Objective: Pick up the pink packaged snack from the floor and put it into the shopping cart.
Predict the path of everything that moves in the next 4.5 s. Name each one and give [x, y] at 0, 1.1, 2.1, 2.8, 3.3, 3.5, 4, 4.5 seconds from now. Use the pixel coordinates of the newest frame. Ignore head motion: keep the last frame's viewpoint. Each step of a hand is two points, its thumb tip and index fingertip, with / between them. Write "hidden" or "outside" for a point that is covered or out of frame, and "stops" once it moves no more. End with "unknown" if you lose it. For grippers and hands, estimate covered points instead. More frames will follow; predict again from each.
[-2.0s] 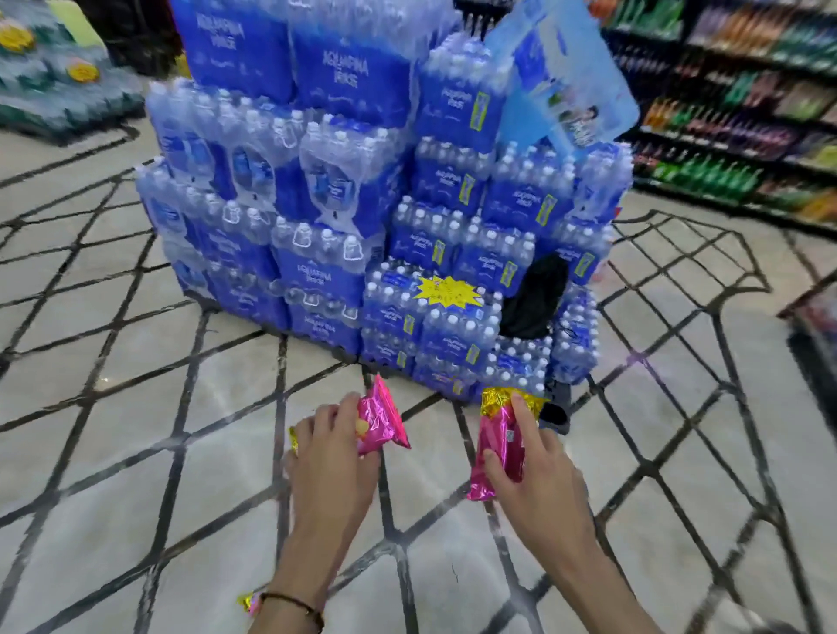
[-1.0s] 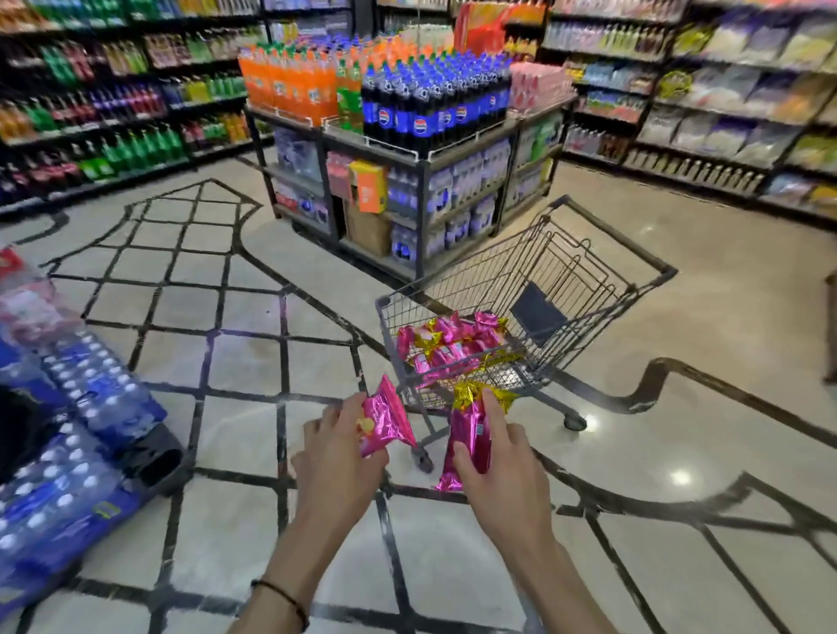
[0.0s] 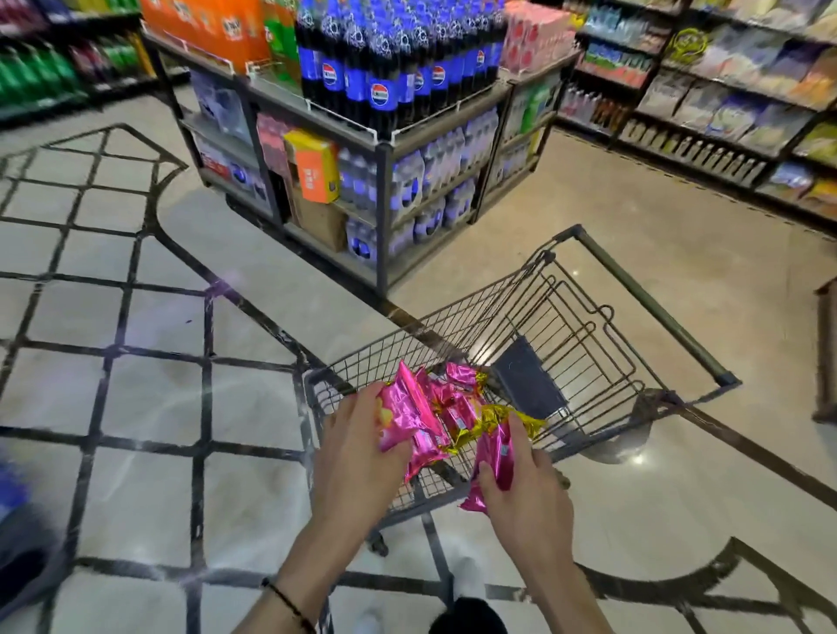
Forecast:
pink and gold snack packet: [404, 410] [411, 382] [401, 416] hidden hidden hidden hidden hidden
pink and gold snack packet: [494, 452] [466, 369] [448, 398] [459, 382] hidden hidden hidden hidden
left hand: [406, 435]/[388, 387] [428, 389]/[409, 389] [412, 403]/[389, 417] [404, 408]/[388, 392] [365, 392]/[336, 383] [347, 443]/[311, 427] outside outside
right hand: [484, 455]/[519, 407] [467, 375]/[465, 349] [454, 403]/[452, 380] [469, 384]/[462, 361] [411, 360]/[393, 331] [392, 379]/[367, 349] outside outside

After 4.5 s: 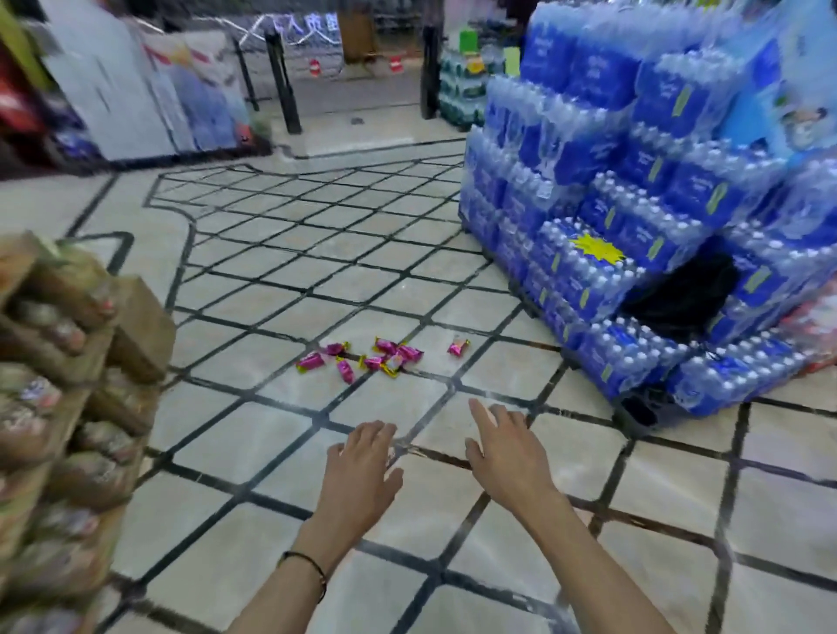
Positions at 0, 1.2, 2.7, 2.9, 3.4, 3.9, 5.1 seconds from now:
pink and gold snack packet: [392, 363] [392, 363] [392, 363] [392, 363] [398, 359] [398, 310] [388, 170]
pink and gold snack packet: [458, 346] [458, 346] [458, 346] [458, 346] [454, 344] [435, 304] [440, 159]
left hand: [398, 482]/[392, 441] [410, 282]/[406, 273] [406, 346]/[402, 335] [403, 363]/[400, 348] [402, 361]/[398, 348] [404, 309]/[395, 299] [398, 161]/[382, 153]
right hand: [468, 436]/[476, 394] [465, 269]/[468, 261] [446, 337]/[448, 331] [447, 341]/[455, 332] [448, 342]/[454, 333] [430, 305]/[432, 294] [435, 161]/[435, 148]

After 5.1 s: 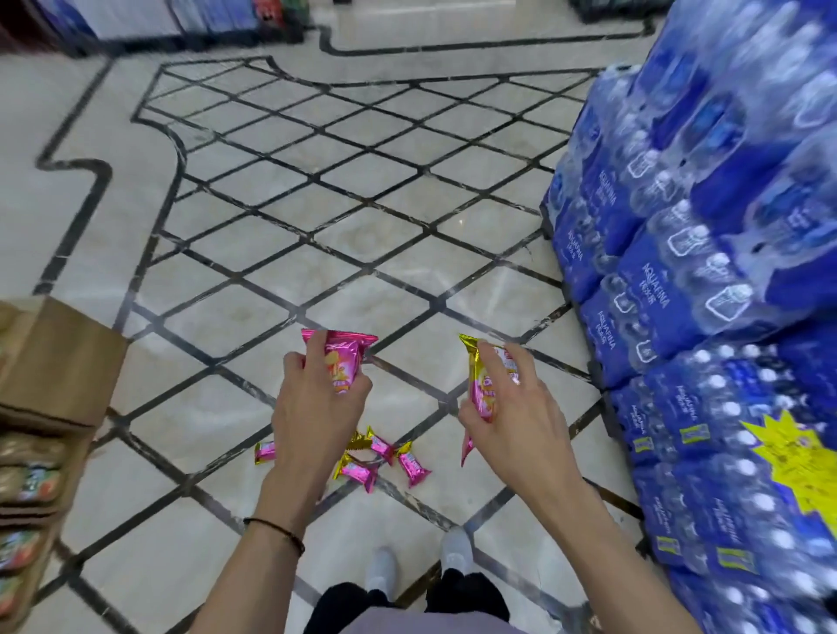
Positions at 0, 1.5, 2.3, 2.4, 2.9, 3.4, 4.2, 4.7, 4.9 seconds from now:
pink and gold snack packet: [340, 366] outside hidden hidden hidden hidden outside outside outside
pink and gold snack packet: [485, 388] hidden hidden hidden hidden hidden outside hidden hidden

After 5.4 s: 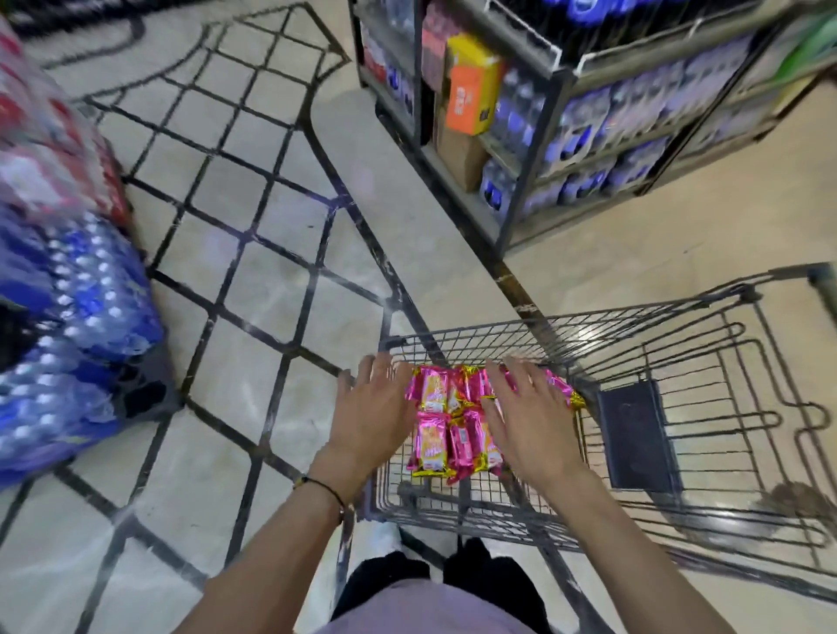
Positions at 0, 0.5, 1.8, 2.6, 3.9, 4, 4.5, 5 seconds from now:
left hand: [409, 402]/[402, 367] [251, 514]/[210, 484] unknown
right hand: [489, 402]/[495, 368] [345, 443]/[334, 401] outside outside outside outside outside outside

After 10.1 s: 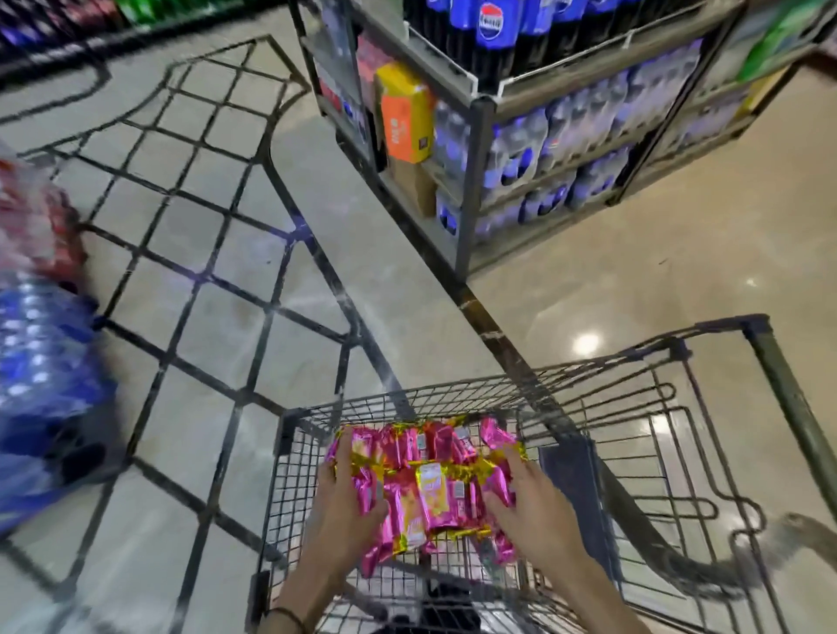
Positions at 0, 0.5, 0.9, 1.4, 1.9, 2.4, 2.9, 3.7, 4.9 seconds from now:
pink and gold snack packet: [365, 490] [375, 458] [374, 449] [367, 450] [357, 457] [357, 457] hidden hidden hidden
pink and gold snack packet: [498, 490] [477, 471] [476, 451] [489, 449] [484, 470] hidden hidden hidden hidden
left hand: [386, 492]/[348, 423] [394, 465]/[367, 415] [393, 449]/[376, 417] [388, 467]/[370, 434] [386, 506]/[376, 473] [342, 567]/[331, 515] outside unknown
right hand: [484, 485]/[504, 434] [468, 466]/[485, 433] [467, 449]/[484, 423] [474, 464]/[488, 436] [454, 507]/[462, 464] [429, 570]/[431, 510] outside unknown

